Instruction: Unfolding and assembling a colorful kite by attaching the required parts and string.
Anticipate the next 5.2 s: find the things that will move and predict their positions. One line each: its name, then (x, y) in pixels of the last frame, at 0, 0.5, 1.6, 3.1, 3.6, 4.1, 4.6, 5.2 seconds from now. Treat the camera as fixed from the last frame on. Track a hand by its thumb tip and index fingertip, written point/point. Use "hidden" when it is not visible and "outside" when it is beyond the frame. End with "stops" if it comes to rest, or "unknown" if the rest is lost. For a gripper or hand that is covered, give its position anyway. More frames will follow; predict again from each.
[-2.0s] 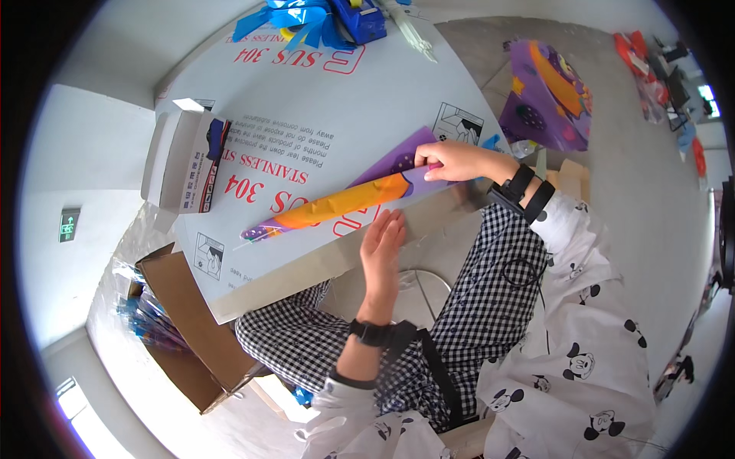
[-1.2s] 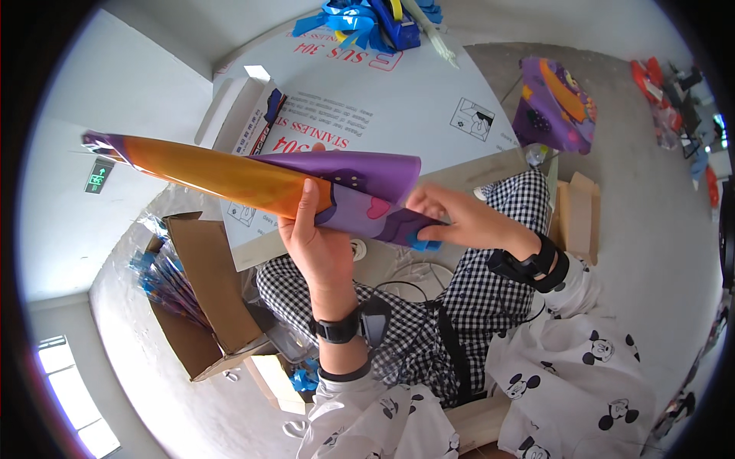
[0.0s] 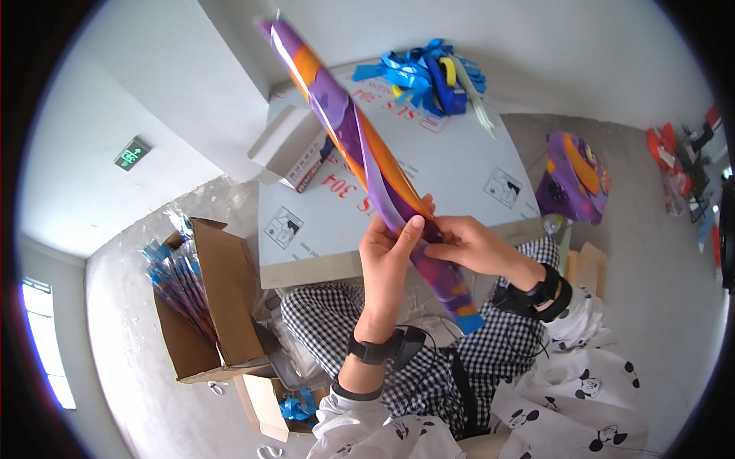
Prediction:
purple and orange kite: (377, 172) (463, 206) (547, 251) (549, 237) (519, 207) (464, 219) (523, 195) (447, 173)
clear plastic sleeve: hidden hidden hidden (295, 327) (221, 329) (387, 277) (472, 260) (402, 255)
left hand: (414, 213)/(412, 195) (398, 169)/(405, 165) (277, 366)/(271, 366) (290, 327)/(289, 329) (209, 347)/(210, 344) (466, 347)/(458, 324) (449, 294)/(454, 281) (419, 299)/(383, 307)
right hand: (426, 247)/(421, 235) (529, 266)/(528, 258) (560, 295)/(553, 288) (570, 318)/(572, 307) (521, 311)/(515, 292) (483, 314)/(463, 295) (535, 256)/(520, 251) (477, 232)/(449, 220)

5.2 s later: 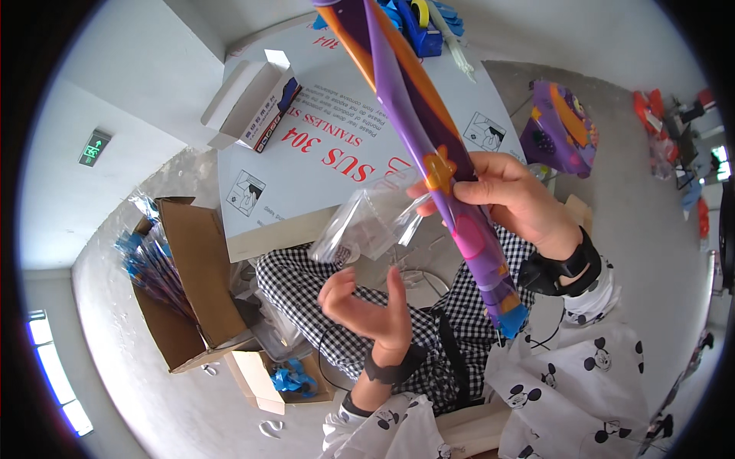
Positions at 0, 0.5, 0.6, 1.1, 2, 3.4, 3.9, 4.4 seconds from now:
purple and orange kite: (419, 115) (420, 99) (403, 61) (414, 136) (518, 224) (501, 260) (536, 200) (350, 267)
clear plastic sleeve: (367, 220) (355, 198) (360, 196) (355, 206) (333, 203) (336, 218) (353, 220) (384, 205)
left hand: (395, 267)/(353, 281) (346, 238)/(338, 235) (327, 229)/(338, 229) (298, 224)/(306, 202) (285, 209)/(294, 177) (301, 224)/(336, 193) (338, 238)/(363, 198) (400, 276)/(420, 261)
right hand: (460, 188)/(425, 173) (453, 149)/(412, 144) (437, 97)/(392, 93) (469, 203)/(423, 194) (562, 297)/(552, 287) (544, 319)/(543, 311) (527, 315)/(507, 284) (487, 289)/(472, 266)

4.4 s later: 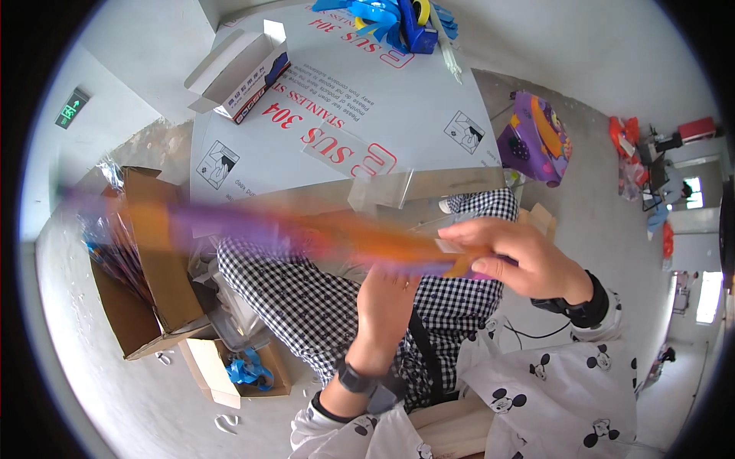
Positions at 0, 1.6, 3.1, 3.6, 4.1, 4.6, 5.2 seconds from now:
purple and orange kite: (333, 239) (455, 300) (426, 242) (454, 141) (398, 202) (398, 175) (394, 170)
clear plastic sleeve: (367, 184) (301, 194) (363, 190) (442, 99) (374, 179) (383, 166) (387, 166)
left hand: (378, 257)/(398, 244) (275, 228)/(291, 194) (435, 290)/(439, 281) (466, 232)/(472, 228) (412, 240)/(421, 239) (424, 247)/(421, 238) (415, 240)/(416, 234)
right hand: (475, 269)/(461, 245) (528, 335)/(525, 330) (494, 321)/(479, 316) (485, 239)/(472, 230) (458, 279)/(449, 273) (462, 282)/(450, 271) (436, 309)/(438, 302)

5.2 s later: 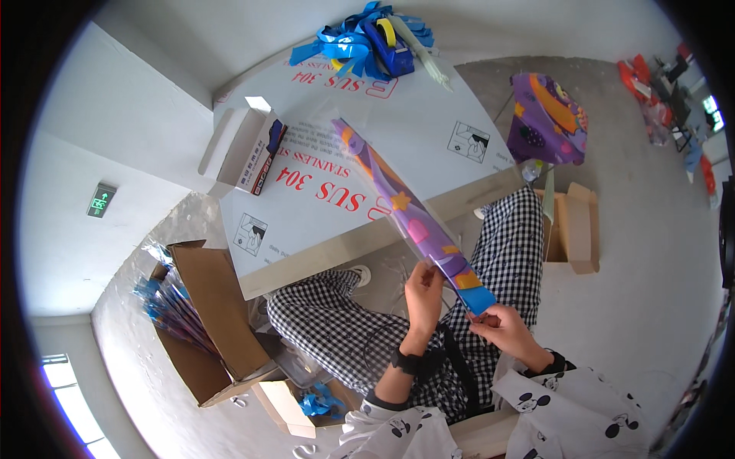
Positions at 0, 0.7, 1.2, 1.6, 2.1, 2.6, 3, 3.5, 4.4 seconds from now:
purple and orange kite: (404, 207) (408, 170) (402, 181) (387, 189) (386, 186) (375, 194) stops
clear plastic sleeve: (397, 204) (405, 176) (401, 188) (387, 196) (386, 194) (377, 204) stops
left hand: (439, 268)/(440, 261) (453, 286)/(457, 280) (439, 294)/(443, 288) (428, 317)/(430, 309) (434, 324)/(437, 319) (418, 337)/(416, 331) (432, 332)/(426, 326) (433, 334)/(428, 328) (427, 331)/(424, 328)
right hand: (471, 328)/(473, 321) (451, 285)/(451, 273) (445, 316)/(441, 293) (437, 325)/(442, 302) (439, 313)/(443, 283) (433, 305)/(426, 307) (425, 315)/(424, 319) (427, 316)/(426, 310) (429, 310)/(428, 299)

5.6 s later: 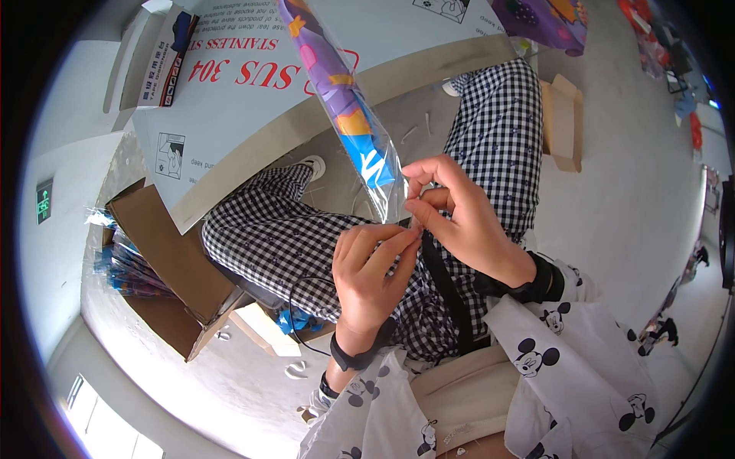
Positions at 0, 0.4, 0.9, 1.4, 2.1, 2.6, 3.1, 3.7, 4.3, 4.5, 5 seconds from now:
purple and orange kite: (310, 49) (314, 50) (307, 49) (306, 52) (308, 53) (324, 43) (306, 46) (313, 45) (314, 29) (299, 31) (296, 23)
clear plastic sleeve: (318, 61) (321, 62) (313, 60) (313, 63) (315, 64) (332, 53) (314, 56) (320, 56) (323, 39) (308, 41) (307, 33)
thin peel-off adhesive backing strip: hidden hidden hidden hidden hidden hidden hidden hidden (259, 252) (322, 260) hidden
left hand: (413, 243)/(413, 231) (411, 241)/(410, 231) (395, 242)/(393, 234) (396, 254)/(395, 242) (394, 256)/(396, 245) (364, 274)/(360, 271) (417, 258)/(405, 240) (415, 245)/(410, 238) (251, 272)/(242, 264) (338, 256)/(326, 250) (415, 239)/(378, 232)
right hand: (414, 206)/(413, 174) (414, 206)/(409, 173) (408, 239)/(400, 224) (415, 243)/(406, 231) (416, 247)/(409, 236) (441, 206)/(441, 203) (426, 247)/(426, 241) (428, 236)/(425, 228) (457, 196)/(457, 193) (450, 218)/(452, 213) (478, 238)/(486, 232)

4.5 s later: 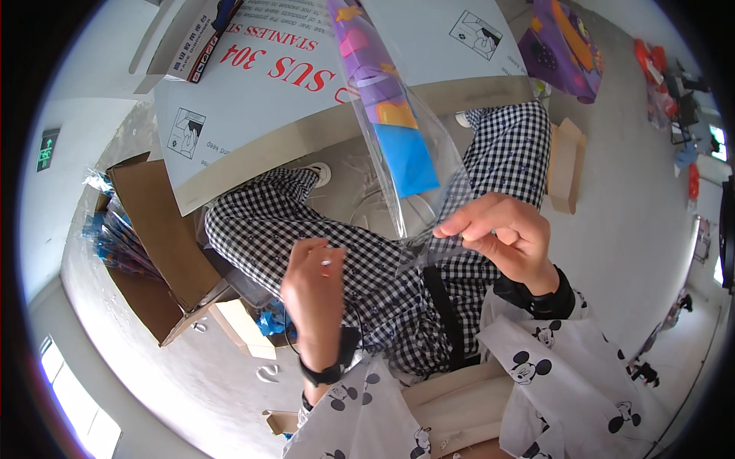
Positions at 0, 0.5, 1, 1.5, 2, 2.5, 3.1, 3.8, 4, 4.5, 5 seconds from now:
purple and orange kite: (361, 41) (361, 33) (371, 33) (368, 36) (371, 37) (365, 37) (361, 37) (362, 51) (364, 53) (336, 98) (212, 294)
clear plastic sleeve: (366, 53) (368, 45) (378, 45) (375, 48) (377, 49) (372, 49) (366, 49) (366, 62) (369, 65) (346, 111) (217, 294)
left hand: (343, 262)/(331, 255) (428, 253)/(398, 242) (361, 239)/(342, 206) (351, 219)/(350, 192) (341, 239)/(320, 199) (430, 256)/(416, 255) (412, 262)/(397, 261) (409, 223)/(409, 220) (423, 223)/(421, 230) (367, 254)/(350, 222) (212, 271)/(192, 252)
right hand: (465, 237)/(468, 234) (490, 257)/(499, 252) (494, 244)/(501, 236) (487, 244)/(493, 236) (485, 245)/(494, 237) (495, 253)/(500, 244) (459, 248)/(471, 236) (460, 225)/(478, 189) (446, 210)/(441, 188) (391, 199)/(378, 165) (318, 298)/(289, 260)

